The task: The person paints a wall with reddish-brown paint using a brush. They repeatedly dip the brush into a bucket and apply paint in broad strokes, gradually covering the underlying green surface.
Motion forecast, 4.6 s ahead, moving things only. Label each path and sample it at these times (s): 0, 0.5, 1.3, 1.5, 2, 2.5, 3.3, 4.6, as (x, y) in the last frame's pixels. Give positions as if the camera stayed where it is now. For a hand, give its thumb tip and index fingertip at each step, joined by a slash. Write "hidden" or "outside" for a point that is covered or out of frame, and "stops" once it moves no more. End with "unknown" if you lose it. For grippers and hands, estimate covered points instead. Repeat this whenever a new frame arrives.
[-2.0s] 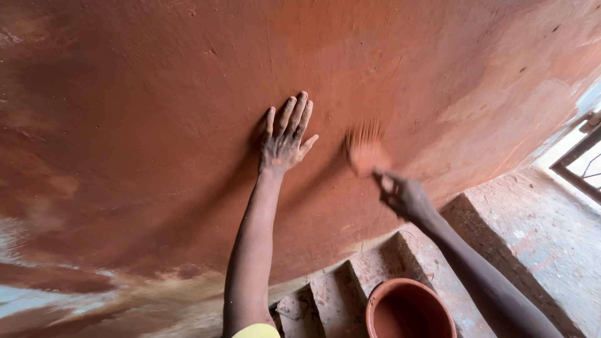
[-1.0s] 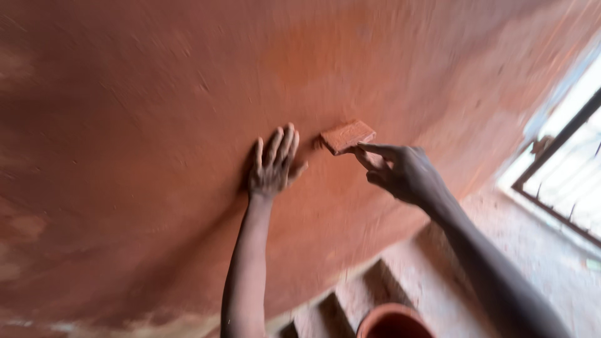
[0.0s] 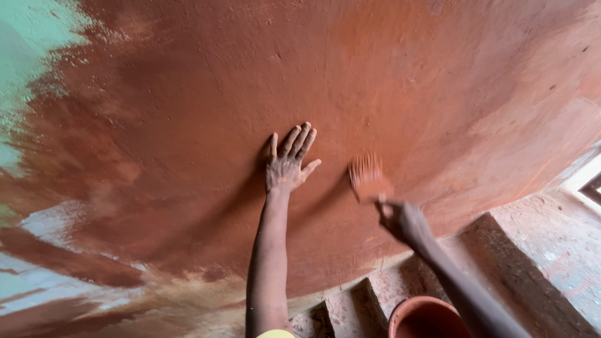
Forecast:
wide paint brush coated in reddish-brown paint: (373, 187) (384, 134) (373, 179) (377, 205) (380, 176) (388, 116) (382, 184) (377, 178)
left hand: (320, 161)/(313, 130) (317, 156)/(315, 134) (320, 164)/(312, 131) (320, 162)/(311, 124) (323, 158)/(322, 123) (339, 169)/(333, 137) (333, 181)/(333, 138) (326, 170)/(332, 140)
right hand: (378, 205)/(369, 193) (401, 186)/(403, 167) (382, 204)/(379, 194) (383, 210)/(381, 203) (384, 191)/(384, 192) (400, 160)/(397, 148) (387, 209)/(386, 204) (385, 211)/(385, 195)

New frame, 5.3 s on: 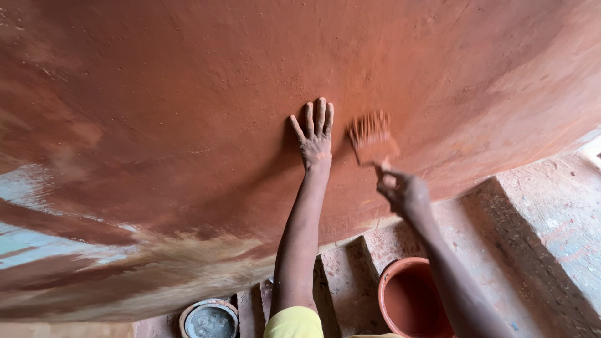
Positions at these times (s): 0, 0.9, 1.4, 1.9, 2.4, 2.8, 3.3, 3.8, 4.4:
wide paint brush coated in reddish-brown paint: (377, 150) (374, 178) (371, 214) (368, 196) (366, 196) (314, 197) (380, 182) (364, 185) (345, 268)
left hand: (322, 142)/(329, 104) (319, 147)/(326, 109) (318, 152)/(321, 108) (315, 137)/(322, 101) (303, 162)/(311, 130) (266, 178)/(258, 157) (273, 183)/(265, 165) (276, 183)/(266, 159) (312, 243)/(308, 221)
right hand: (381, 186)/(383, 174) (376, 207)/(377, 195) (375, 242)/(383, 226) (366, 233)/(377, 215) (364, 225)/(376, 203) (318, 213)/(318, 203) (361, 219)/(371, 207) (355, 218)/(370, 194) (348, 299)/(351, 285)

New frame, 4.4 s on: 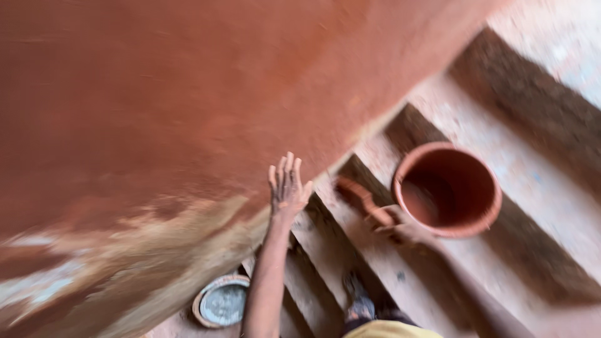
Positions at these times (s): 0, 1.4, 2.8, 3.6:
wide paint brush coated in reddish-brown paint: (362, 199) (458, 225) (300, 220) (274, 217)
left hand: (312, 184)/(298, 159) (441, 274)/(436, 258) (314, 248)/(310, 242) (263, 258)/(261, 246)
right hand: (378, 232)/(375, 215) (513, 254)/(509, 252) (313, 261)/(310, 233) (280, 239)/(277, 222)

